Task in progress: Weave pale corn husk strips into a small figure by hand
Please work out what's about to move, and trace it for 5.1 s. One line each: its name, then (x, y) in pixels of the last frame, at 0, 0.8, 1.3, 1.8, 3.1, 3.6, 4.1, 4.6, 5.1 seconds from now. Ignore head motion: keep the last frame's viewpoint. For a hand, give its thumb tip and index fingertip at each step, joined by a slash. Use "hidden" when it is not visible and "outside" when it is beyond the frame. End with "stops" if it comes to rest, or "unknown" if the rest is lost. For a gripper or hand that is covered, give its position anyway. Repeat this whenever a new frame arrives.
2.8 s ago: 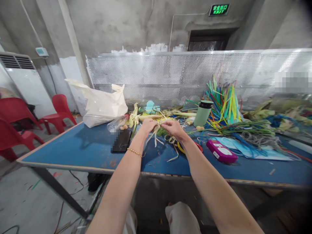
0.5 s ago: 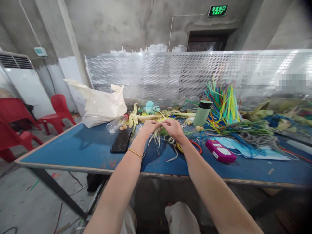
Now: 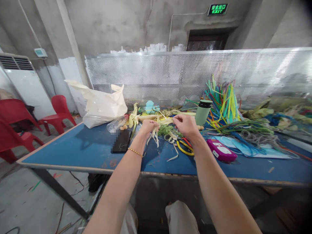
scissors with red and yellow handles: (184, 144) (185, 142) (202, 146) (175, 140) (172, 134) (168, 134) (167, 133) (171, 129) (172, 138)
left hand: (159, 126)/(158, 127) (163, 126)/(160, 126) (161, 122)/(159, 122) (158, 117)/(156, 118) (158, 122)/(156, 122) (159, 120)/(156, 121) stops
right hand: (174, 120)/(172, 122) (188, 141)/(188, 137) (200, 146)/(197, 142) (172, 138)/(171, 138) (162, 129)/(170, 135) (159, 129)/(164, 133) (158, 130)/(164, 134) (164, 127)/(169, 129) (169, 137)/(171, 134)

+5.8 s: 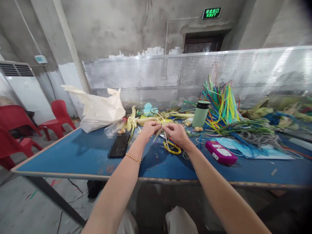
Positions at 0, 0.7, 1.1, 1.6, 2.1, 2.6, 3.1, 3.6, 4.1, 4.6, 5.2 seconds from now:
pale corn husk strip figure: (161, 128) (163, 129) (158, 128) (161, 127) (164, 129) (164, 124) (158, 122) (153, 121) (147, 121) (147, 123) (152, 124)
scissors with red and yellow handles: (170, 145) (170, 145) (170, 145) (170, 145) (170, 145) (170, 145) (169, 143) (168, 141) (171, 137) (168, 131) (165, 131)
left hand: (163, 126)/(161, 128) (160, 125)/(165, 124) (158, 127)/(159, 128) (162, 126)/(159, 126) (168, 130)/(166, 130) (167, 129)/(164, 129) (161, 125)/(158, 125) (157, 122)/(154, 122) (148, 120)/(147, 119) (148, 120)/(147, 118) (155, 123)/(151, 123)
right hand: (163, 128)/(164, 133) (165, 129)/(167, 134) (174, 122)/(173, 123) (165, 126)/(163, 127) (165, 127)/(165, 130) (165, 126)/(165, 129) (169, 138)/(171, 141) (169, 141)/(169, 139) (169, 137)/(171, 136) (163, 134)/(167, 130) (162, 134)/(164, 128)

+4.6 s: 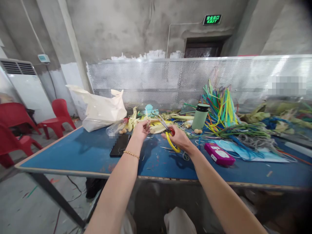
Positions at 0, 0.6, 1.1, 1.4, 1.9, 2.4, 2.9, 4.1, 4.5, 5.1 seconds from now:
pale corn husk strip figure: (148, 124) (153, 125) (154, 126) (153, 126) (153, 125) (150, 116) (157, 118) (162, 122) stops
scissors with red and yellow handles: (169, 132) (166, 132) (166, 132) (167, 132) (167, 132) (174, 140) (175, 146) stops
left hand: (150, 120)/(148, 119) (156, 124)/(152, 124) (156, 125)/(153, 124) (156, 125)/(154, 123) (156, 125)/(155, 123) (153, 121)/(150, 119) (160, 121)/(157, 122) (163, 124)/(160, 125) (164, 126)/(161, 127) (164, 127)/(162, 128)
right hand: (163, 135)/(167, 131) (163, 135)/(165, 129) (164, 134)/(165, 128) (164, 134)/(164, 128) (164, 134)/(163, 129) (173, 140)/(172, 135) (173, 132)/(169, 131) (168, 117)/(166, 119) (163, 119)/(168, 127) (164, 120)/(167, 122)

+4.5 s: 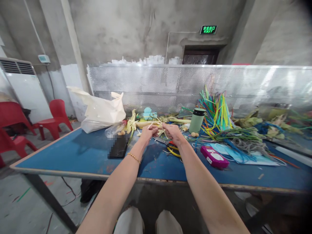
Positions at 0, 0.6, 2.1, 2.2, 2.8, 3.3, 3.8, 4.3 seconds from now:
right hand: (160, 123)/(166, 130) (162, 123)/(165, 125) (162, 126)/(164, 123) (160, 126)/(164, 124) (165, 121)/(166, 123) (161, 123)/(163, 126) stops

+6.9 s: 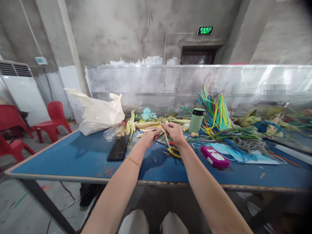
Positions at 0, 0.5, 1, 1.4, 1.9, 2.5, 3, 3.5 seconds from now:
left hand: (164, 130)/(158, 134) (167, 134)/(160, 137) (161, 132)/(160, 134) (160, 131)/(160, 130) (161, 131)/(159, 130) (167, 138)/(162, 139) (162, 135)/(159, 135) (161, 138)/(161, 138)
right hand: (160, 123)/(166, 130) (167, 120)/(168, 125) (160, 127)/(163, 128) (164, 127)/(163, 124) (162, 125)/(163, 123) (160, 130)/(162, 127) (159, 127)/(161, 132) (160, 132)/(165, 136)

